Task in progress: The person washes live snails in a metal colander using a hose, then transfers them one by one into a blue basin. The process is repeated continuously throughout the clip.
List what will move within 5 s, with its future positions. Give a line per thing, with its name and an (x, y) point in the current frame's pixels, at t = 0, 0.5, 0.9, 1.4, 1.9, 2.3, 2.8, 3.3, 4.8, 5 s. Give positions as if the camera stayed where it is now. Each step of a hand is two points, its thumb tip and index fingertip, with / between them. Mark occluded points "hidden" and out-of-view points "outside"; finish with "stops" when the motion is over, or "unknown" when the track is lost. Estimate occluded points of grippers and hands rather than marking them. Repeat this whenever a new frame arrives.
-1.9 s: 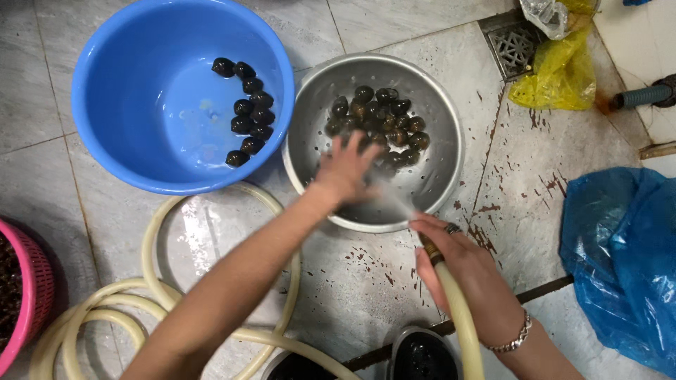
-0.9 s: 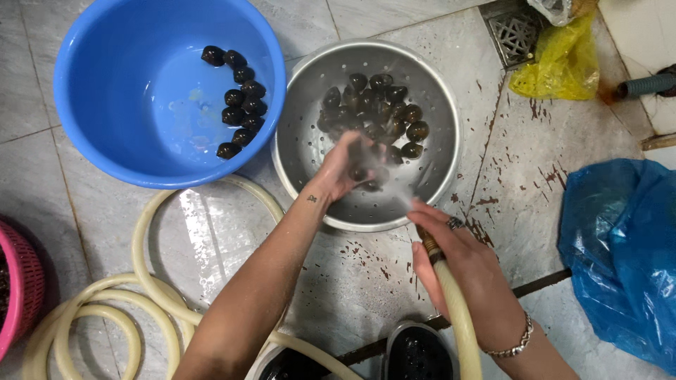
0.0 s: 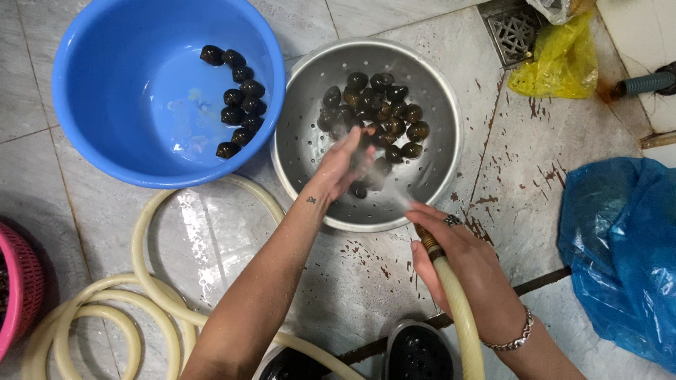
dark snail: (357, 160) (362, 155) (366, 153) (359, 155) (361, 152) (358, 151) (341, 142) (362, 137) (369, 146) (368, 143)
dark snail: (363, 142) hidden hidden hidden hidden hidden (358, 136) (357, 155) stops
left hand: (359, 129)/(368, 131) (364, 135)/(372, 131) (372, 142)/(377, 136) (360, 131)/(369, 143) (366, 137)/(367, 138) (363, 129)/(367, 145) (350, 134)/(354, 124) (352, 126)/(368, 137) (371, 150)/(383, 132) (363, 128)/(379, 130)

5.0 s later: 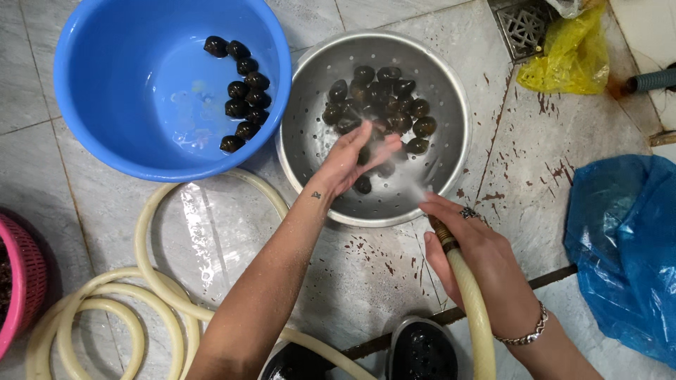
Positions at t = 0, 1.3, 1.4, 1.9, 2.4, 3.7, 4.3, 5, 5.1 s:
cream hose with brass nozzle: (468, 284) (453, 247) (452, 246) (463, 252) (468, 255) (480, 263) (463, 276) (479, 276) (478, 277)
dark snail: (374, 137) (204, 46) (211, 66) (229, 75) stops
dark snail: (363, 155) hidden hidden (198, 74) (195, 60) (221, 61) stops
left hand: (369, 122)/(385, 125) (223, 50)/(210, 35) (219, 70)/(209, 55) (214, 72)/(210, 53) (204, 58)/(192, 47) (215, 64)/(216, 52) (369, 149)/(401, 109) (394, 164)/(389, 130) (398, 166)/(389, 137)
right hand: (426, 240)/(421, 206) (423, 231)/(414, 201) (424, 232)/(413, 199) (431, 228)/(423, 198) (434, 224)/(428, 193) (444, 227)/(441, 197) (428, 237)/(422, 206) (440, 230)/(441, 194) (444, 229)/(445, 196)

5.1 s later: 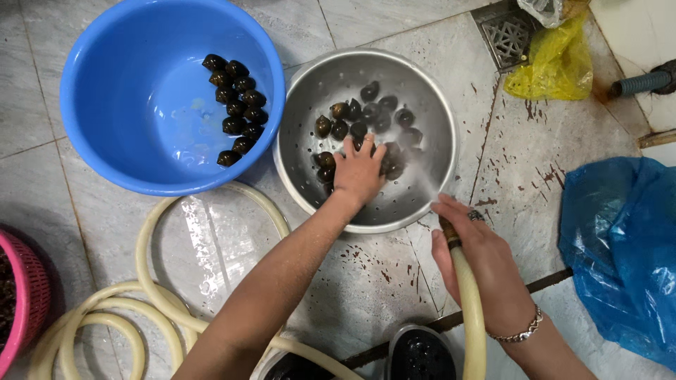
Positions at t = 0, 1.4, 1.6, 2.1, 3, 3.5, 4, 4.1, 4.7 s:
cream hose with brass nozzle: (467, 285) (454, 294) (452, 294) (452, 293) (446, 301) (445, 299) (452, 294) (447, 296) (446, 295)
dark snail: hidden (356, 152) (361, 155) (369, 151) (364, 153) (362, 147) (366, 142) (362, 142) (360, 144)
left hand: (391, 177)/(382, 148) (339, 127)/(367, 138) (357, 131)/(377, 143) (362, 131)/(382, 138) (355, 133)/(377, 143) (358, 125)/(365, 125) (360, 131)/(368, 127) (364, 133)/(373, 132) (355, 127)/(361, 135)
right hand: (433, 238)/(432, 206) (412, 250)/(406, 217) (411, 248)/(403, 217) (413, 251)/(406, 219) (406, 258)/(398, 225) (405, 255)/(398, 221) (410, 249)/(403, 216) (406, 254)/(400, 220) (404, 251)/(398, 215)

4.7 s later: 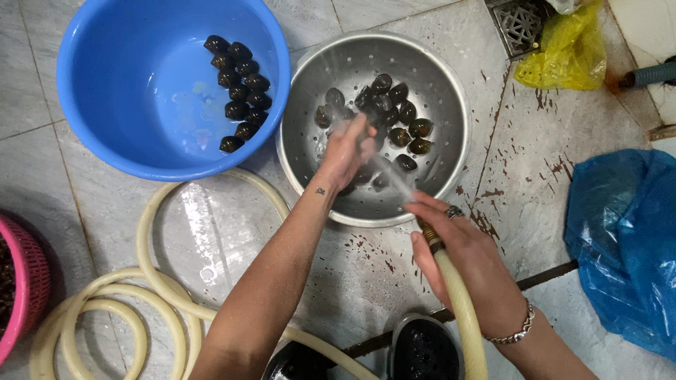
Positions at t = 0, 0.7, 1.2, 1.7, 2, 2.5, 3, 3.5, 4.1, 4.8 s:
cream hose with brass nozzle: (455, 285) (455, 284) (454, 286) (461, 280) (465, 280) (463, 281) (466, 278) (467, 269) (468, 251) (473, 267)
dark snail: (367, 132) (367, 134) (366, 136) (367, 128) (366, 126) (367, 131) (373, 126) (375, 105) (217, 124) (225, 127)
left hand: (362, 114)/(367, 122) (363, 113)/(377, 128) (362, 110)/(372, 116) (379, 127)/(381, 113) (358, 116)/(376, 116) (377, 126)/(380, 117) (383, 131)/(380, 112) (370, 112)/(371, 94) (205, 131)/(217, 115) (319, 127)/(328, 111)
right hand: (412, 240)/(408, 204) (412, 241)/(406, 206) (414, 242)/(410, 206) (420, 234)/(415, 202) (424, 233)/(419, 199) (422, 233)/(416, 201) (426, 232)/(420, 198) (428, 231)/(422, 195) (433, 224)/(424, 191) (437, 229)/(432, 203)

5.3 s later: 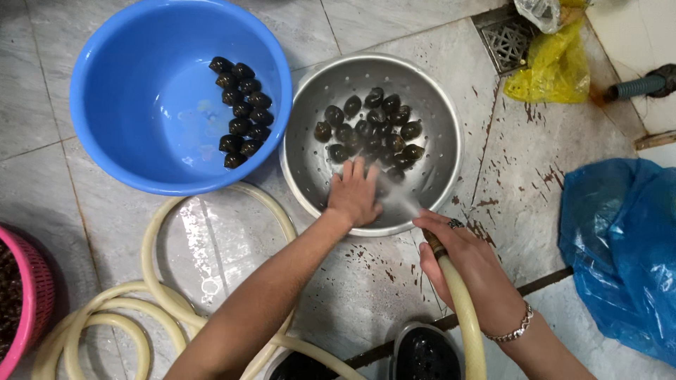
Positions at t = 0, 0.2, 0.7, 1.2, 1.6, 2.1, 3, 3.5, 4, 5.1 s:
cream hose with brass nozzle: (459, 291) (458, 288) (438, 300) (454, 289) (460, 288) (459, 289) (454, 293) (455, 292) (458, 288) (452, 292)
dark snail: hidden hidden (366, 190) (363, 165) (361, 156) (362, 161) (355, 154) (356, 155) (357, 154) (362, 146)
left hand: (380, 208)/(376, 169) (360, 191)/(366, 180) (385, 174)/(383, 197) (372, 145)/(371, 145) (369, 160)/(372, 141) (360, 144)/(372, 155) (373, 147)/(374, 137) (373, 153)/(375, 142) (373, 157)/(373, 142) (351, 134)/(366, 133)
right hand: (421, 250)/(415, 220) (418, 247)/(412, 219) (398, 260)/(392, 230) (413, 249)/(406, 217) (420, 246)/(412, 214) (419, 247)/(409, 217) (414, 254)/(405, 220) (413, 251)/(405, 219) (416, 247)/(409, 214) (410, 253)/(402, 219)

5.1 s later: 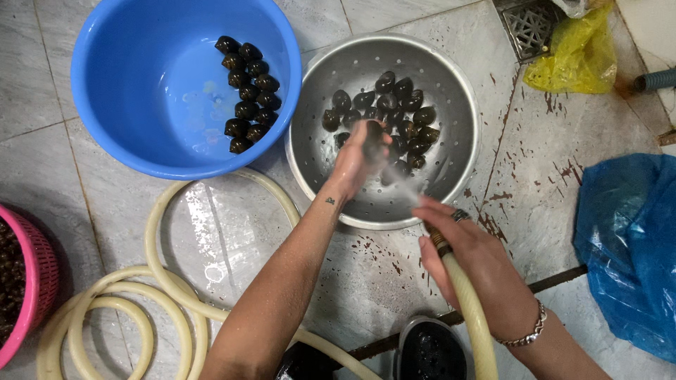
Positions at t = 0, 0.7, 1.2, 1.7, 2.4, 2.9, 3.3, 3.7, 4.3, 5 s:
cream hose with brass nozzle: (465, 287) (463, 288) (471, 284) (471, 284) (467, 267) (470, 231) (463, 223) (469, 229) (474, 234) (486, 249)
dark snail: (373, 133) (367, 137) (376, 138) (370, 134) (364, 136) (233, 17) (209, 57) (214, 56) (212, 48) (212, 48)
dark snail: (372, 152) (377, 157) (371, 154) (373, 154) (363, 153) (229, 45) (218, 52) (208, 58) (197, 64) (211, 67)
left hand: (362, 120)/(377, 120) (371, 122)/(380, 135) (380, 130)/(390, 123) (361, 119)/(381, 128) (355, 114)/(368, 140) (216, 7)/(224, 14) (203, 49)/(202, 44) (208, 46)/(204, 45) (204, 70)/(188, 53) (201, 57)/(193, 63)
right hand: (421, 246)/(414, 210) (421, 246)/(413, 213) (426, 239)/(419, 204) (427, 240)/(422, 206) (424, 234)/(414, 198) (440, 217)/(431, 189) (434, 208)/(427, 187) (441, 216)/(434, 188) (443, 218)/(435, 192) (450, 226)/(445, 195)

